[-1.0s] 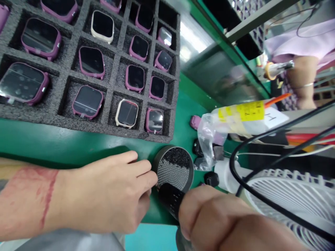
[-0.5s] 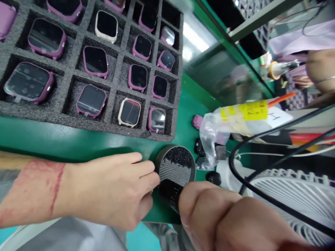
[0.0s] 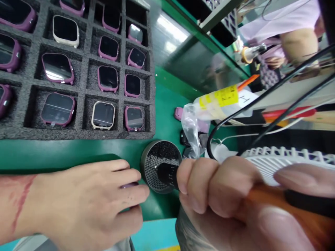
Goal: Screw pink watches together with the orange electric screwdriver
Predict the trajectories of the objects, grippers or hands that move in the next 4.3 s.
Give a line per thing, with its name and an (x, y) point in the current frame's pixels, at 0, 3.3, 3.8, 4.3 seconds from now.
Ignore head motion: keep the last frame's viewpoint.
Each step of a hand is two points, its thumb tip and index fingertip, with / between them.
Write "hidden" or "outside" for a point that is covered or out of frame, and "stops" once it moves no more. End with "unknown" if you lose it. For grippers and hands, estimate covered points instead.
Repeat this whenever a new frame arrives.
pink watch: (129, 186) outside outside hidden
left hand: (126, 220)/(122, 212) outside outside outside

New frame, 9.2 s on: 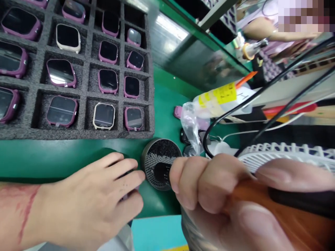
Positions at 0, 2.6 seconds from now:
pink watch: (125, 196) (129, 184)
left hand: (134, 202)/(132, 198) (135, 206)/(140, 184)
right hand: (236, 203)/(257, 186) (250, 196)/(289, 181)

